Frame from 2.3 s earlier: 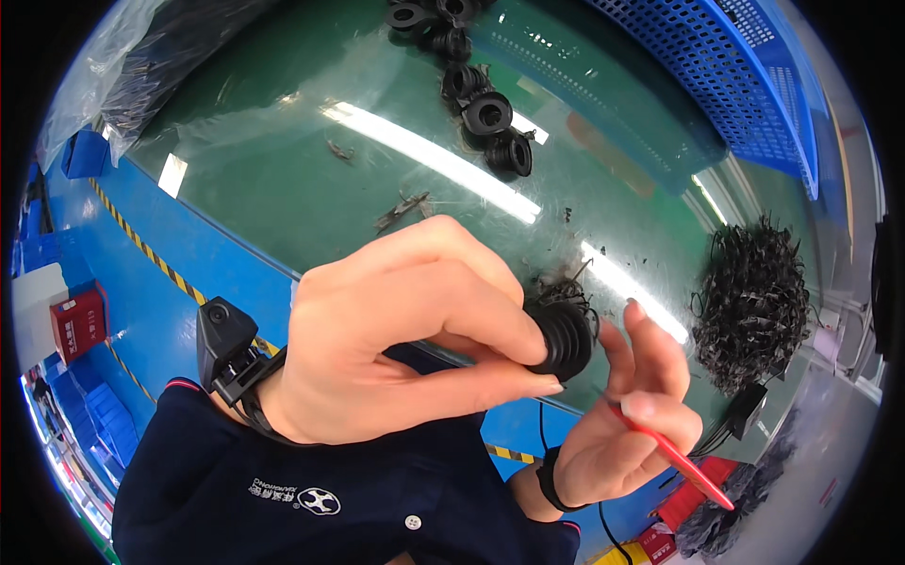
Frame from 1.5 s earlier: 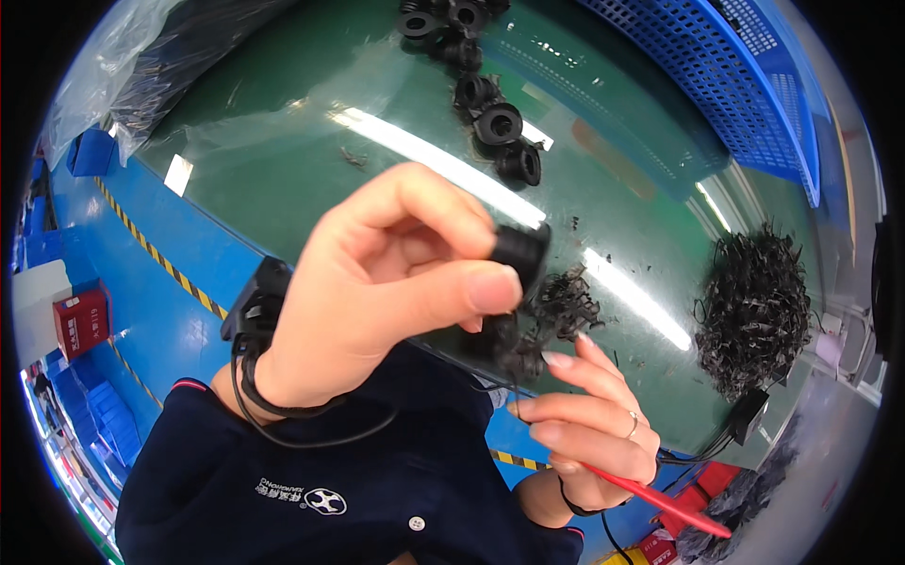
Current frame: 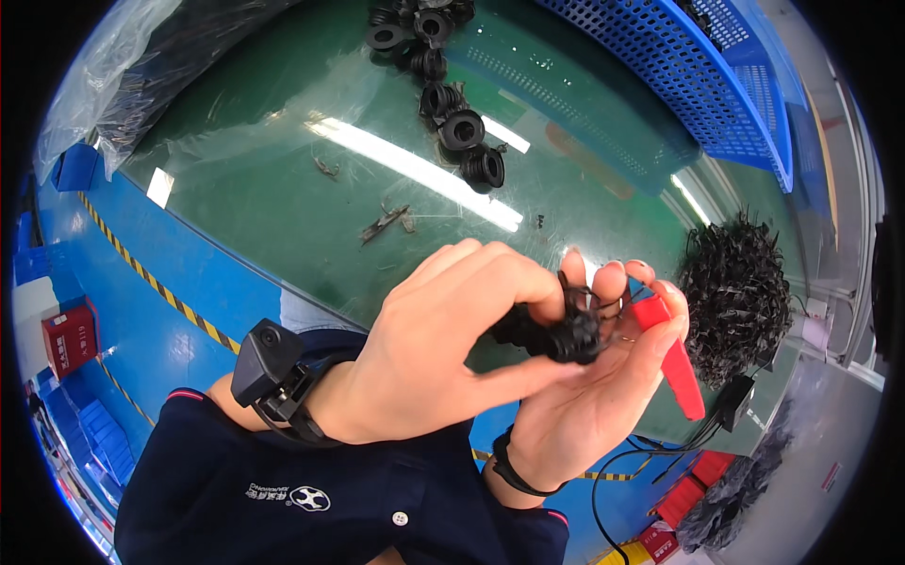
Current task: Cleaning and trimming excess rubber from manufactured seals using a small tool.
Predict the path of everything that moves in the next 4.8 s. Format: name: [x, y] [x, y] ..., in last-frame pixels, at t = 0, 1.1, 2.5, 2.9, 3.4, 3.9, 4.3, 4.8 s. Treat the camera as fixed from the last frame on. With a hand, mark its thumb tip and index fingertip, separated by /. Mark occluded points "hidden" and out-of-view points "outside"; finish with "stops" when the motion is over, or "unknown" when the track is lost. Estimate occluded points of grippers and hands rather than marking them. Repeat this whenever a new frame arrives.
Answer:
red trimming knife: [670, 353] [656, 324] [648, 367] [654, 353] [651, 357] [603, 463] [579, 462] [652, 376]
black rubber seal: [509, 328] [465, 346] [433, 315] [421, 323] hidden hidden hidden hidden
black rubber seal: [574, 333] [564, 327] [552, 326] [553, 332] [504, 334] [491, 338] [511, 335] [508, 321]
left hand: [547, 365]/[546, 304] [535, 377]/[533, 289] [521, 360]/[499, 239] [483, 352]/[520, 333] [486, 354]/[482, 329] [496, 368]/[480, 335] [493, 373]/[485, 351] [475, 269]/[491, 309]
right hand: [685, 337]/[656, 286] [658, 306]/[633, 257] [647, 341]/[627, 283] [591, 281]/[603, 254] [600, 304]/[596, 274] [510, 429]/[538, 378] [578, 338]/[580, 327] [633, 348]/[614, 319]

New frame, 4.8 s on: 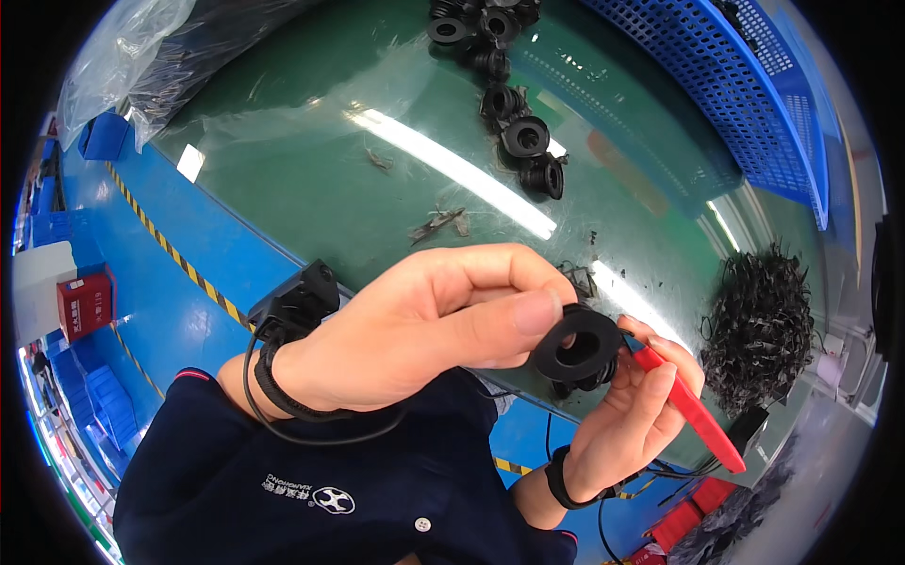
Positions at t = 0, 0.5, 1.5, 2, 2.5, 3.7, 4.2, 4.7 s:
red trimming knife: [686, 403] [681, 428] [672, 429] [696, 427] [685, 389] [645, 489] [691, 441] [692, 439]
black rubber seal: [577, 346] [461, 322] [480, 399] [486, 332] [490, 357] [502, 343] [468, 339] [487, 256]
black rubber seal: hidden [593, 345] [562, 391] [592, 358] [590, 359] [561, 350] [577, 341] [576, 291]
left hand: [545, 288]/[546, 326] [536, 332]/[521, 303] [535, 405]/[531, 387] [565, 396]/[573, 350] [530, 376]/[556, 362] [543, 370]/[554, 348] [555, 384]/[546, 356] [531, 230]/[548, 287]
right hand: [671, 374]/[656, 342] [674, 383]/[666, 339] [639, 334]/[645, 311] [695, 398]/[681, 338] [629, 317]/[645, 289] [555, 430]/[594, 390] [666, 412]/[654, 369] [671, 433]/[653, 408]

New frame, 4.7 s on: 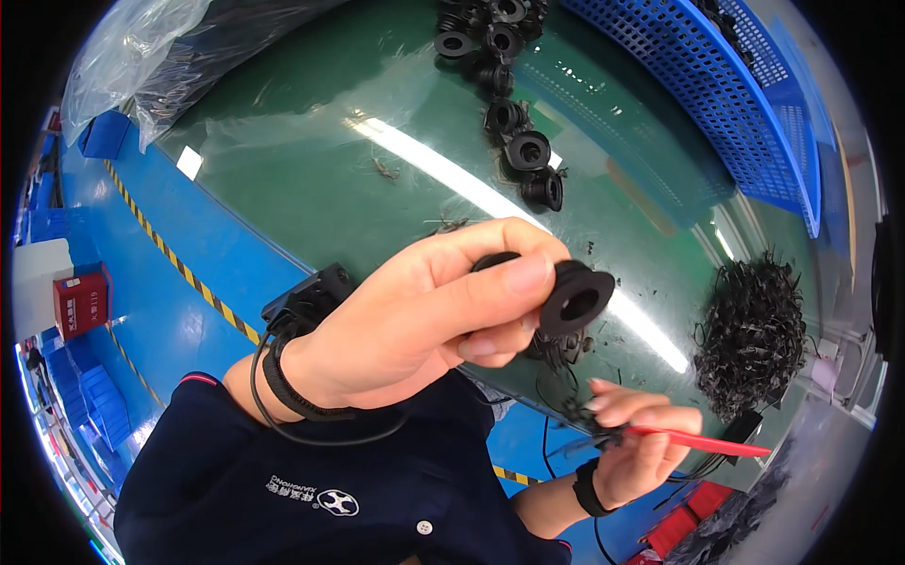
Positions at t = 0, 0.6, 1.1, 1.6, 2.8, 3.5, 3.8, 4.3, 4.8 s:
red trimming knife: [686, 439] [688, 441] [673, 442] [680, 459] [670, 406] [694, 393] [653, 465] [668, 426] [680, 427]
black rubber seal: [575, 298] [484, 332] [476, 367] [477, 350] [493, 350] [478, 355] [468, 350] [471, 379] [456, 357]
black rubber seal: [560, 346] [622, 360] [591, 358] [557, 353] [597, 368] [555, 342] [556, 352] [565, 355] [586, 375]
left hand: [536, 241]/[550, 294] [551, 362]/[563, 316] [540, 361]/[544, 320] [544, 383]/[544, 335] [560, 402]/[567, 365] [537, 366]/[538, 347] [537, 379]/[538, 344] [531, 377]/[522, 362] [521, 396]/[535, 387]
right hand: [665, 434]/[648, 410] [684, 398]/[674, 353] [659, 395]/[655, 351] [651, 424]/[640, 372] [646, 376]/[653, 323] [654, 333]/[647, 306] [568, 447]/[567, 391] [625, 355]/[631, 339] [657, 423]/[634, 385]

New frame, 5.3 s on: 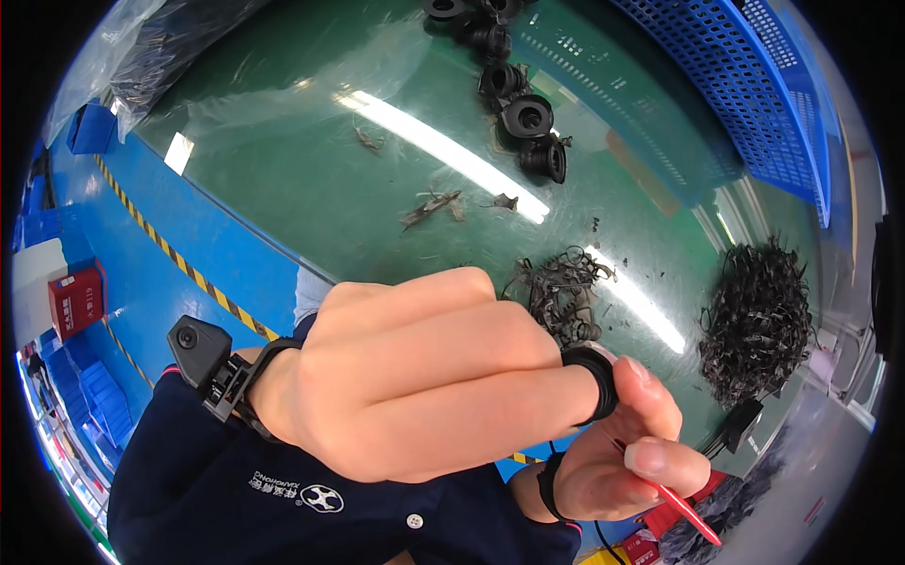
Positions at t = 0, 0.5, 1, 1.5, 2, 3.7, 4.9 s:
red trimming knife: [673, 500] [665, 490] [685, 451] [685, 420] [659, 432] [750, 419] [709, 394]
black rubber seal: [590, 384] [582, 389] [593, 382] [602, 423] [572, 294] hidden hidden
small pile of rubber trimmings: [563, 294] [563, 294] [563, 294] [563, 294] [563, 294] [563, 294] [739, 365]
left hand: [545, 407]/[543, 391] [541, 407]/[541, 397] [567, 413]/[553, 402] [569, 425]/[614, 363] [591, 325]/[549, 228] unknown
right hand: [623, 521]/[625, 450] [616, 506]/[621, 438] [649, 473]/[632, 418] [696, 454]/[665, 402] [577, 448]/[553, 396] [748, 395]/[746, 380] [687, 365]/[698, 354]

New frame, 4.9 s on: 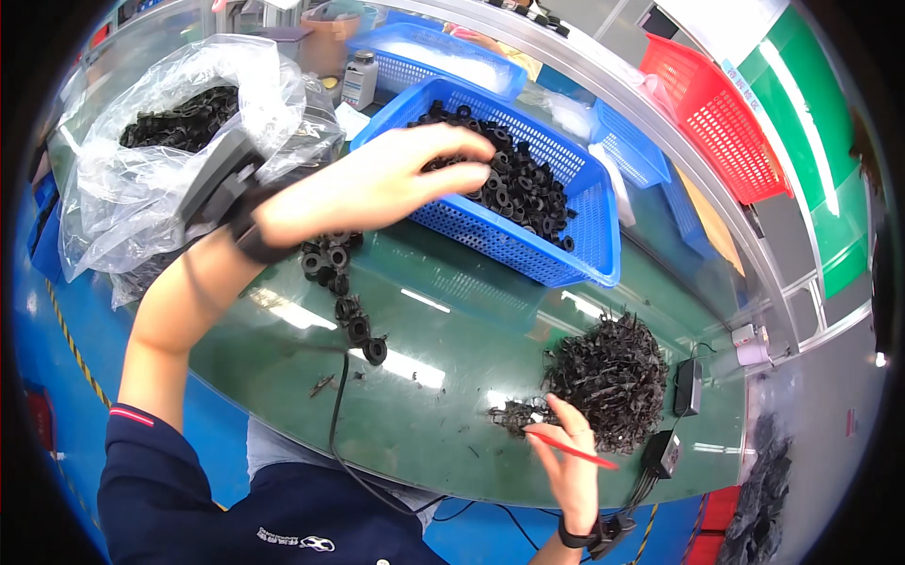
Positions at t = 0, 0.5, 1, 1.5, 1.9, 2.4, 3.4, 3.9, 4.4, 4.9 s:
red trimming knife: [568, 449] [628, 413] [724, 374] [644, 424] [651, 431] [644, 432] [641, 438] [639, 431] [635, 433] hidden
small pile of rubber trimmings: [520, 417] [563, 428] hidden hidden hidden hidden hidden hidden hidden hidden
left hand: [474, 179]/[486, 153] [343, 378]/[363, 353] [367, 316]/[387, 284] [565, 36]/[562, 16] [560, 39]/[550, 28] [520, 14]/[506, 5] outside outside outside outside
right hand: [538, 438]/[541, 428] [599, 395]/[599, 388] [692, 351]/[689, 351] [613, 401]/[612, 391] [623, 414]/[623, 402] [613, 414]/[614, 401] [609, 419]/[609, 408] [607, 412]/[607, 401] [604, 414]/[602, 405] unknown

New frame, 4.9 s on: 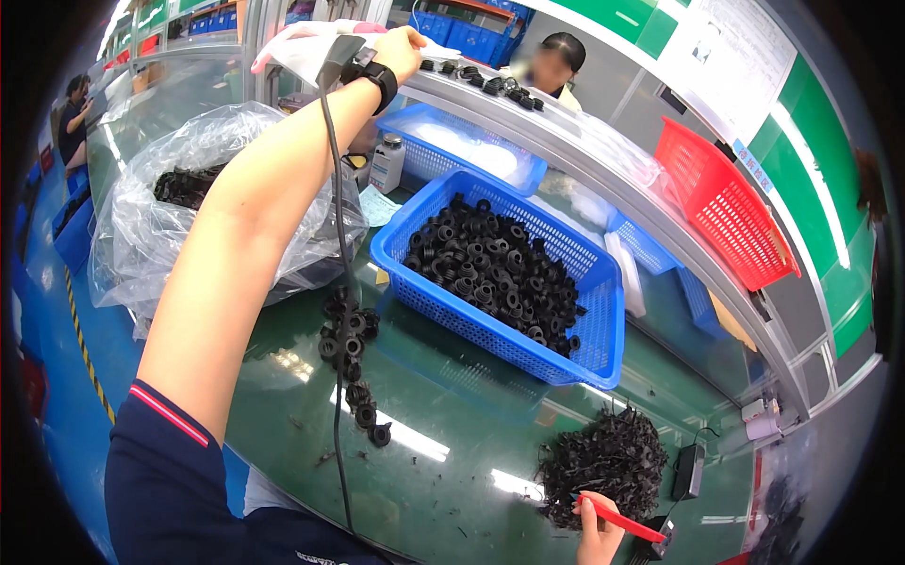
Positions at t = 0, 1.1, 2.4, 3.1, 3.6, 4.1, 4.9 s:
red trimming knife: hidden [616, 522] [555, 542] [444, 506] [466, 505] [451, 532] [438, 536]
black rubber seal: hidden hidden hidden hidden [335, 493] [360, 483] [377, 505]
bunch of untrimmed rubber seals: hidden hidden [349, 339] [365, 435] [375, 452] stops
left hand: [418, 51]/[425, 46] [434, 62]/[437, 55] [334, 396]/[349, 365] [370, 469]/[375, 459] [341, 472]/[345, 442] [359, 502]/[361, 465] [363, 524]/[367, 489]

